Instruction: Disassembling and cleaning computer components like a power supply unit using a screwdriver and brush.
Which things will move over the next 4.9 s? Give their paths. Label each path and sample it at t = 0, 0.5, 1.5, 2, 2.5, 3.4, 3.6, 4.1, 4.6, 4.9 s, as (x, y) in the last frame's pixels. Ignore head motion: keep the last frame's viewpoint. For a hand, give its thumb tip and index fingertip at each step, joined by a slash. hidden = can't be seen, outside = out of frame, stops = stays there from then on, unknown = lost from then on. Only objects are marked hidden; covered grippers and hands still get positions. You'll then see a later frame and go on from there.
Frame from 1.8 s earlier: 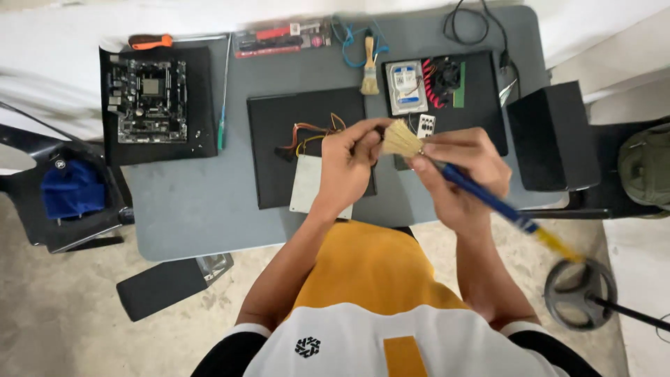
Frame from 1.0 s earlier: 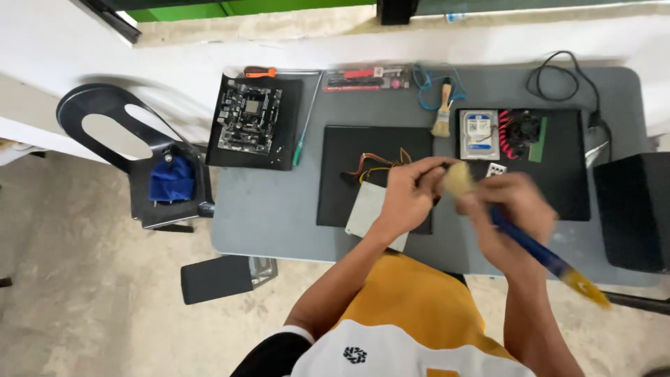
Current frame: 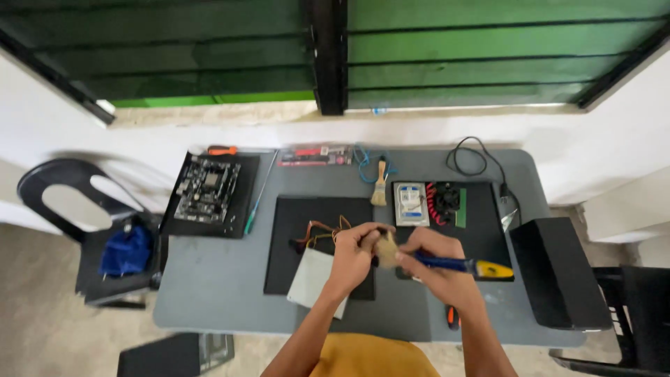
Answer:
paintbrush with blue and yellow handle: (445, 263) (413, 254) (441, 269) (430, 277) (422, 271) (419, 269) (419, 272) (412, 275) (412, 277) (406, 282)
bundle of coloured power supply cables: (333, 232) (315, 230) (331, 232) (330, 231) stops
left hand: (376, 232)/(392, 231) (357, 223)/(370, 228) (367, 240)/(382, 240) (363, 240)/(378, 240) (357, 233)/(373, 233) (359, 239)/(375, 242) (358, 240)/(372, 243) (361, 247)/(371, 254) (351, 239)/(366, 240) (356, 243)/(371, 246)
right hand: (399, 252)/(406, 252) (372, 246)/(380, 253) (391, 259)/(401, 265) (385, 262)/(390, 269) (377, 254)/(383, 257) (374, 257)/(383, 261) (371, 259)/(382, 266) (369, 255)/(376, 259) (372, 257)/(384, 263) (369, 267)/(381, 278)

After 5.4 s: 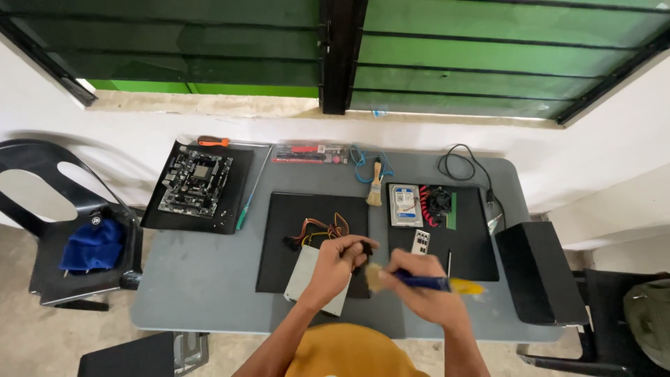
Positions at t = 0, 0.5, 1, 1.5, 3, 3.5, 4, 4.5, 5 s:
paintbrush with blue and yellow handle: (422, 282) (422, 277) (428, 281) (426, 282) (424, 265) (408, 249) (407, 263) (394, 245) (402, 242)
bundle of coloured power supply cables: (328, 230) (328, 228) (328, 228) (328, 231) (327, 231) (340, 233) (342, 239) (330, 233) (336, 230)
left hand: (361, 246)/(375, 249) (361, 242)/(375, 249) (362, 241)/(377, 247) (357, 241)/(368, 248) (363, 248)/(372, 234) (354, 230)/(342, 220) (340, 230)/(341, 226) (349, 237)/(355, 229) (357, 239)/(362, 229)
right hand: (385, 268)/(400, 275) (381, 269)/(394, 276) (379, 268)/(394, 275) (385, 262)/(389, 262) (391, 255)/(396, 250) (393, 248)/(390, 246) (407, 272)/(408, 273) (385, 242)/(381, 246) (390, 229)/(383, 238)

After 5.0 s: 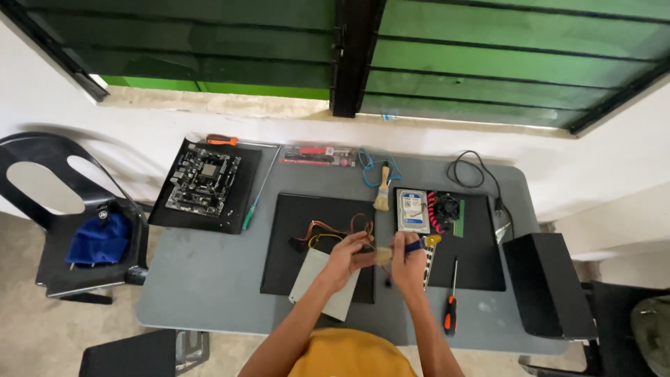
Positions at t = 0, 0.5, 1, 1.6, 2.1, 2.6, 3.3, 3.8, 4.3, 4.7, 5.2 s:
paintbrush with blue and yellow handle: (408, 248) (378, 253) (366, 271) (385, 260) (364, 229) (388, 227) (426, 242) (419, 246) (422, 248) (430, 249) (431, 250)
bundle of coloured power supply cables: (341, 234) (342, 243) (344, 241) (346, 238) (349, 240) (366, 237) (380, 241) (378, 238) (376, 246) stops
left hand: (363, 244)/(368, 233) (340, 233)/(334, 239) (337, 237)/(330, 238) (344, 227)/(344, 225) (358, 245)/(352, 241) (379, 229)/(385, 211) (378, 234)/(388, 214) (379, 235)/(384, 215) (376, 242)/(383, 219) stops
right hand: (396, 235)/(389, 244) (364, 266)/(370, 265) (360, 292)/(365, 286) (374, 273)/(380, 278) (350, 238)/(353, 226) (374, 233)/(374, 233) (408, 226)/(399, 236) (396, 231)/(392, 241) (397, 229)/(390, 237) (410, 229)/(399, 235) (409, 228)/(396, 236)

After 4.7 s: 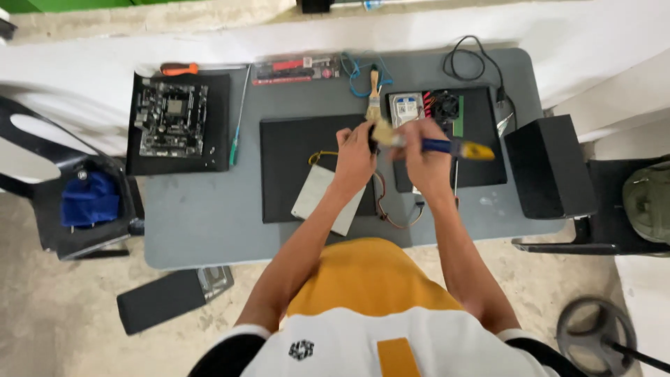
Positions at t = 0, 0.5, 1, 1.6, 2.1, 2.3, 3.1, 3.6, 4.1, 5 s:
paintbrush with blue and yellow handle: (433, 146) (435, 146) (438, 138) (386, 136) (380, 138) (389, 135) (418, 142) (435, 140) (437, 141) (396, 153)
bundle of coloured power supply cables: (373, 152) (371, 155) (371, 154) (336, 145) (343, 155) (361, 149) (357, 150) (357, 150) (357, 151) (363, 156)
left hand: (375, 150)/(375, 124) (370, 147)/(378, 124) (370, 145)/(375, 122) (293, 122)/(286, 107) (312, 147)/(307, 138) (364, 127)/(372, 142) (365, 133)/(368, 128) (364, 133)/(365, 128) (362, 136)/(364, 132) (371, 140)/(375, 140)
right hand: (410, 127)/(397, 135) (408, 125)/(394, 137) (410, 120)/(395, 132) (377, 139)/(382, 143) (370, 144)/(375, 153) (373, 137)/(378, 153) (391, 135)/(390, 138) (401, 136)/(400, 137) (400, 134)/(400, 135) (379, 156)/(382, 145)

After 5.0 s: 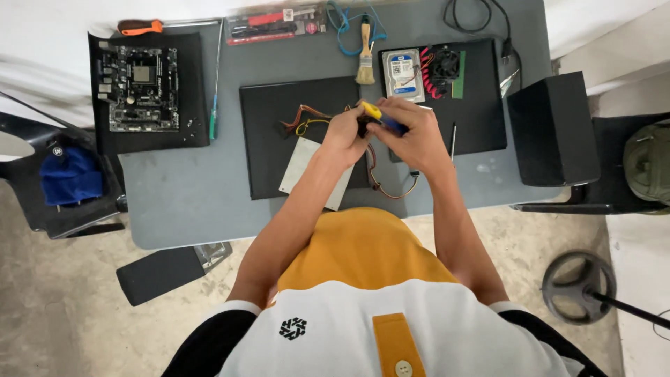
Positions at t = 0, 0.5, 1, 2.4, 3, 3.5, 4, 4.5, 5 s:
paintbrush with blue and yellow handle: (388, 121) (388, 120) (413, 105) (471, 90) (476, 98) (473, 115) (428, 141) (507, 115) (466, 182)
bundle of coloured power supply cables: (354, 124) (354, 126) (361, 121) (356, 121) (355, 122) (355, 122) (350, 118) (354, 122) (333, 127)
left hand: (362, 104)/(367, 103) (368, 107)/(372, 111) (376, 105)/(377, 106) (373, 118)/(374, 110) (370, 117)/(370, 112) (369, 114)/(369, 110) (374, 105)/(370, 109) (391, 120)/(377, 117) (290, 123)/(282, 124)
right hand: (370, 126)/(373, 114) (372, 122)/(380, 124) (384, 106)/(387, 103) (431, 87)/(435, 90) (436, 91)/(436, 96) (435, 99)/(436, 101) (404, 128)/(402, 137) (475, 105)/(458, 126) (450, 173)/(447, 184)

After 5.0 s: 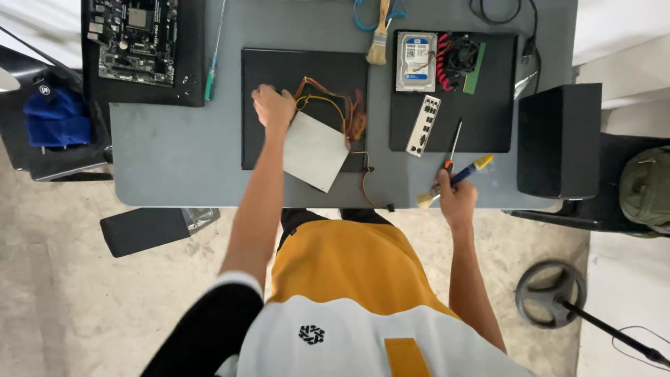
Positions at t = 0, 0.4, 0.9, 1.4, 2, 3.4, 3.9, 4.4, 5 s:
paintbrush with blue and yellow handle: (456, 179) (463, 158) (395, 75) (420, 64) (386, 101) (376, 77) (379, 82) (368, 117) (415, 114)
bundle of coloured power supply cables: (331, 103) (343, 94) (343, 93) (334, 91) (336, 91) (325, 96) (327, 100) (332, 97) (332, 95)
left hand: (287, 92)/(278, 92) (301, 65)/(286, 63) (329, 53)/(337, 47) (301, 62)/(314, 55) (303, 56)/(316, 57) (289, 50)/(324, 55) (290, 55)/(324, 54) (293, 55)/(326, 54) (303, 52)/(349, 80)
right hand: (442, 168)/(437, 179) (447, 149)/(439, 151) (360, 70)/(376, 63) (390, 60)/(400, 56) (366, 97)/(374, 92) (349, 81)/(360, 75) (352, 78)/(361, 76) (354, 117)/(356, 119) (385, 99)/(395, 106)

